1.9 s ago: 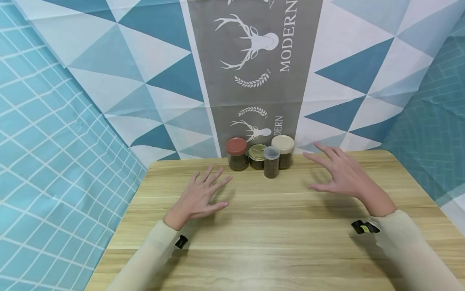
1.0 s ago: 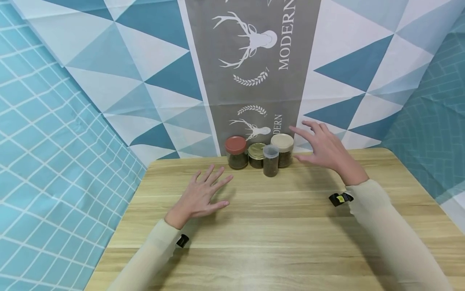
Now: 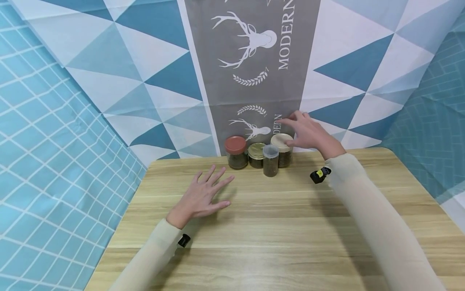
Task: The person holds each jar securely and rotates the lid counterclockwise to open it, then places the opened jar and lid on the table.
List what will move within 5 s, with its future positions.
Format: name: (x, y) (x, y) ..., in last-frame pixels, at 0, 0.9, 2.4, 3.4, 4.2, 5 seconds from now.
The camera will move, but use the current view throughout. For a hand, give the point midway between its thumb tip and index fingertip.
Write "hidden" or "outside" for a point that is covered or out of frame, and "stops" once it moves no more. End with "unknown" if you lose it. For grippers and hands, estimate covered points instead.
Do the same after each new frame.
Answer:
clear jar with dark contents (beige-lidded): (283, 156) (282, 158) (282, 158) (284, 151) (288, 144) (289, 141)
beige jar lid: (282, 141) (281, 142) (282, 142) (284, 134) (290, 128) (295, 131)
right hand: (278, 132) (273, 143) (270, 145) (272, 137) (278, 130) (285, 131)

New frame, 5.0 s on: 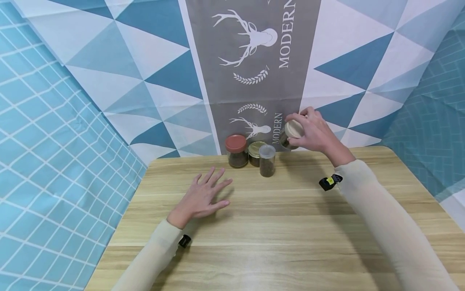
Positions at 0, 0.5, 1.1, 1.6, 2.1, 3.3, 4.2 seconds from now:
clear jar with dark contents (beige-lidded): (289, 139) (286, 143) (283, 151) (279, 161) (273, 170) (271, 173) (268, 175)
beige jar lid: (295, 129) (296, 136) (295, 148) (293, 159) (288, 168) (286, 170) (283, 172)
right hand: (285, 130) (286, 137) (285, 148) (281, 162) (276, 172) (274, 175) (270, 177)

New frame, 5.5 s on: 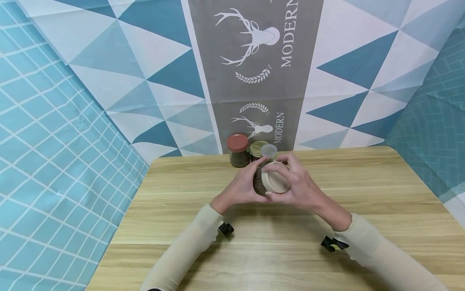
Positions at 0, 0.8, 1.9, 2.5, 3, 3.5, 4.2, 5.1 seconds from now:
right hand: (262, 183) (261, 183) (266, 168) (260, 175) (259, 179) (262, 187) (266, 170) (261, 178)

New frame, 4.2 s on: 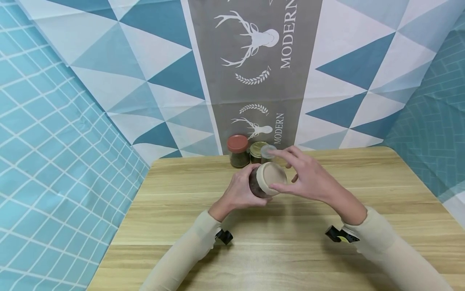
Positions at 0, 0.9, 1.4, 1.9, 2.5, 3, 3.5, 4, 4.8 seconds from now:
right hand: (266, 171) (260, 178) (259, 180) (260, 185) (262, 190) (262, 183) (263, 170) (257, 178) (255, 184)

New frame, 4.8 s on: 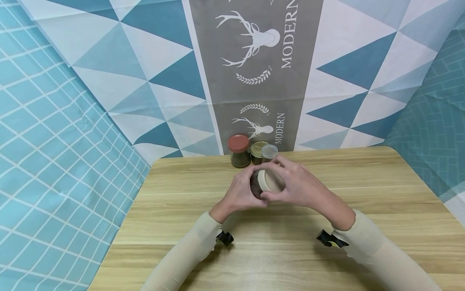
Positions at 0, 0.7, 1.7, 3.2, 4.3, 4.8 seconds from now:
right hand: (256, 184) (261, 194) (260, 183) (256, 183) (258, 189) (260, 179)

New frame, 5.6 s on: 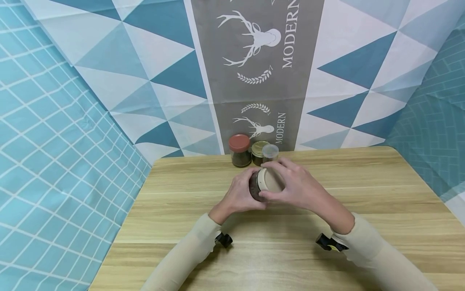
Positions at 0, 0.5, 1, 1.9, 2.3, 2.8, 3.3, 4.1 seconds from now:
beige jar lid: (272, 182) (272, 183) (272, 184) (274, 182) (278, 182) (288, 180) (307, 172) (309, 174)
right hand: (258, 182) (257, 185) (260, 193) (264, 191) (267, 189) (277, 186) (296, 177) (298, 181)

